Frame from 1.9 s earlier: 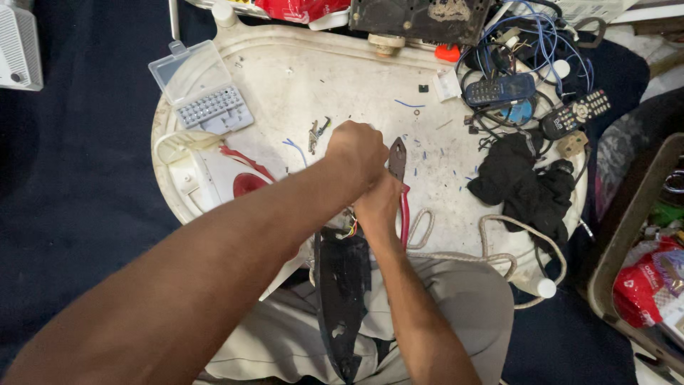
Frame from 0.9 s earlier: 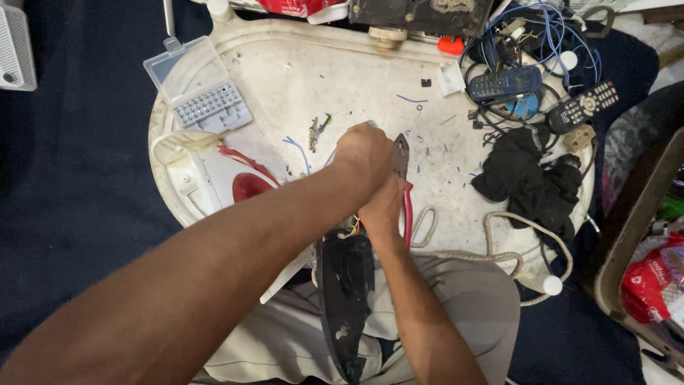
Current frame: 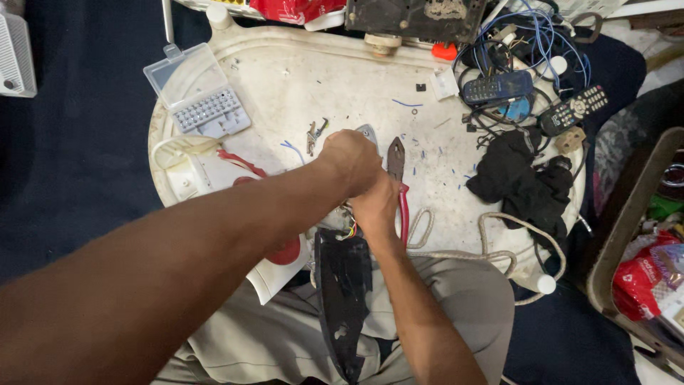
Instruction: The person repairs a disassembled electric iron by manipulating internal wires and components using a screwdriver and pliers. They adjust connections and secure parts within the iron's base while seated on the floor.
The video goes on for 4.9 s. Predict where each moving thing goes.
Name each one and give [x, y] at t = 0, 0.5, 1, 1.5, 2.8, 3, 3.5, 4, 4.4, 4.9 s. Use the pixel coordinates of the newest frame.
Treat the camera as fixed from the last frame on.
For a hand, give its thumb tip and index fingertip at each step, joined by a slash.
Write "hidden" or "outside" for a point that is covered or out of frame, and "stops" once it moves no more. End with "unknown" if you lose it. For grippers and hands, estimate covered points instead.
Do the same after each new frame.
red-handled pliers: [400, 187] [400, 187] [400, 187] [400, 187] [398, 193] [405, 189] [385, 220] [370, 222] [352, 208] [339, 204]
left hand: [354, 179]/[352, 175] [362, 171]/[357, 167] [359, 174]/[355, 166] [357, 181]/[358, 173] [357, 165]/[362, 147] [355, 163]/[361, 145] [358, 161]/[365, 139] [358, 156]/[367, 140] [358, 162]/[368, 144] [358, 156]/[366, 141]
right hand: [350, 174]/[359, 168] [342, 175]/[355, 168] [351, 175]/[357, 161] [345, 183]/[353, 178] [385, 199]/[397, 197] [398, 199]/[404, 193] [396, 237]/[385, 223] [381, 234]/[372, 225] [360, 216]/[345, 207] [338, 211]/[324, 205]

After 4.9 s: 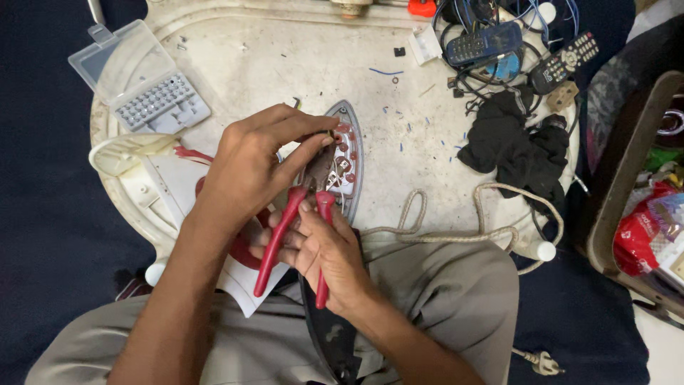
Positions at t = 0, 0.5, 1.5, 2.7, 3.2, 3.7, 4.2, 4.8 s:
green-handled screwdriver: hidden hidden hidden [317, 123] [312, 122] [317, 132] [324, 136] [324, 131]
red-handled pliers: [311, 197] [318, 198] [337, 196] [305, 195] [330, 192] [352, 193] [376, 177] [341, 193]
left hand: [324, 140]/[332, 122] [326, 140]/[332, 122] [323, 136]/[318, 116] [328, 132]/[327, 114] [324, 131]/[313, 116] [329, 143]/[319, 118] [329, 147]/[323, 126] [326, 144]/[323, 118]
right hand: [310, 206]/[294, 200] [314, 203]/[299, 212] [339, 204]/[307, 207] [291, 201]/[267, 191] [325, 199]/[312, 222] [353, 200]/[339, 229] [383, 189]/[373, 213] [342, 201]/[315, 218]

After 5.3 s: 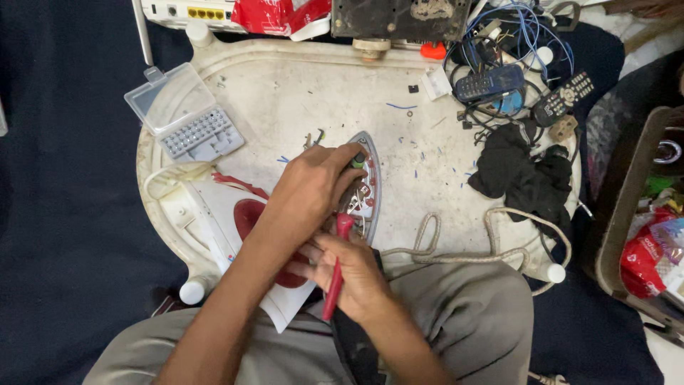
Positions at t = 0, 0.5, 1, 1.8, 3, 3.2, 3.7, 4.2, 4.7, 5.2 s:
green-handled screwdriver: [358, 161] [356, 159] [356, 156] [343, 156] [341, 164] [348, 167] [345, 170] [340, 159] [303, 149] [296, 155]
red-handled pliers: [336, 220] [339, 218] [348, 217] [374, 210] [368, 220] [369, 219] [375, 226] [377, 228] [416, 200] [402, 207]
left hand: [358, 175]/[357, 153] [359, 170]/[354, 147] [359, 165]/[352, 147] [351, 164]/[333, 157] [345, 171]/[336, 146] [351, 175]/[346, 151] [345, 170]/[335, 154] [339, 158]/[326, 138] [301, 145]/[287, 130] [292, 147]/[292, 140]
right hand: [320, 234]/[308, 219] [332, 220]/[307, 216] [342, 218]/[323, 230] [375, 220]/[363, 233] [373, 238]/[353, 230] [368, 233]/[351, 224] [382, 241]/[371, 238] [384, 243]/[372, 233] [409, 208]/[405, 209] [406, 211]/[406, 219]

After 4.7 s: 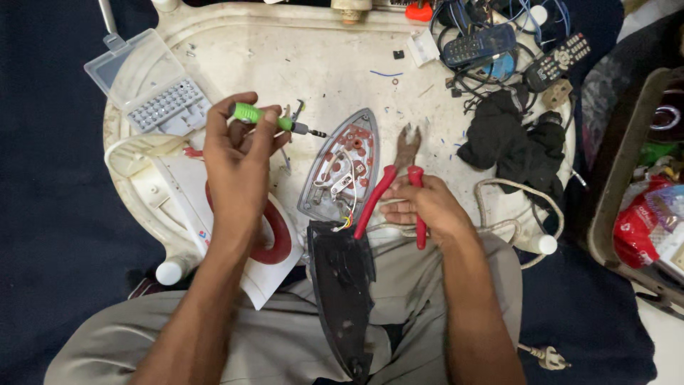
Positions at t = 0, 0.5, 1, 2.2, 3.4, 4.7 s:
green-handled screwdriver: [274, 120] [264, 127] [316, 161] [388, 173] [407, 172] [422, 166]
red-handled pliers: [402, 175] [388, 184] [394, 179] stops
left hand: [269, 115]/[255, 99] [258, 117]/[259, 109] [330, 158]/[315, 144] [271, 164]/[270, 160] [268, 154]/[277, 139] [281, 154]/[292, 143]
right hand: [395, 184]/[391, 185] [392, 188]/[392, 196] [345, 178]/[351, 129] [366, 162]/[360, 157] [387, 159]/[382, 134] [402, 147]/[387, 142]

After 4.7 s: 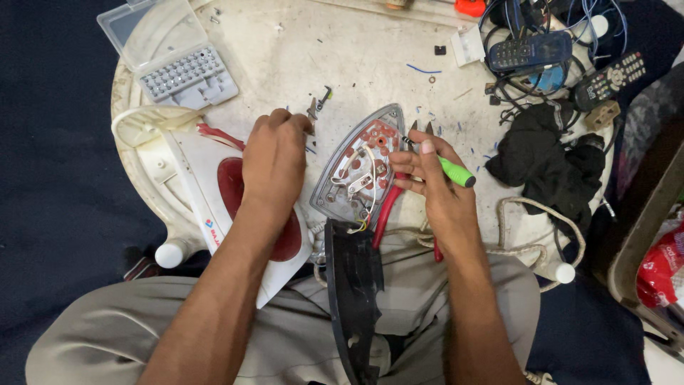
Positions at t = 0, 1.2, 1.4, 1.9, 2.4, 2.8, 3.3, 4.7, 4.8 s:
green-handled screwdriver: [446, 167] [471, 161] [472, 159] [478, 157] [475, 158] [479, 154] [483, 157] [477, 158] [477, 159]
small brass contact piece: [312, 111] [313, 128] stops
left hand: [295, 137]/[307, 126] [369, 152]/[383, 140] [373, 153]/[387, 140] [379, 158]/[388, 143] [379, 154]/[393, 139] [365, 152]/[367, 136] [340, 126]/[337, 114] [376, 170]/[381, 164] [384, 172]/[383, 163]
right hand: [428, 144]/[410, 137] [481, 139]/[441, 148] [486, 140]/[452, 152] [482, 138]/[451, 150] [479, 141]/[448, 150] [468, 140]/[443, 145] [462, 139]/[442, 140] [451, 145]/[432, 147] [451, 145]/[432, 147]

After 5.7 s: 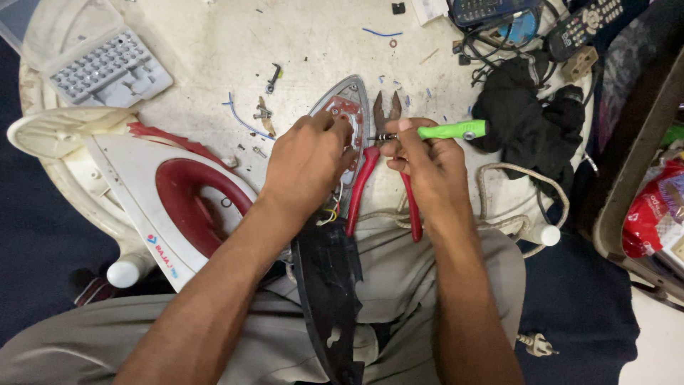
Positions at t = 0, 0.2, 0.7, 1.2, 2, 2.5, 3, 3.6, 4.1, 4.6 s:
green-handled screwdriver: [433, 133] [425, 133] [416, 132] [413, 132] [401, 117] [393, 114] [388, 115] [379, 115] [368, 115] [366, 116]
left hand: [348, 156]/[340, 142] [344, 147]/[346, 142] [339, 150]/[343, 143] [334, 128]/[336, 122] [356, 138]/[358, 119] [352, 139]/[352, 112] [349, 138]/[350, 110] [347, 137]/[349, 116] [375, 141]/[369, 100] [365, 140]/[370, 103]
right hand: [404, 124]/[389, 128] [393, 126]/[380, 134] [384, 129]/[380, 134] [379, 134]/[378, 132] [367, 129]/[370, 128] [362, 131]/[368, 130] [358, 133]/[366, 133] [352, 134]/[363, 135] [362, 133]/[366, 125] [354, 145]/[356, 124]

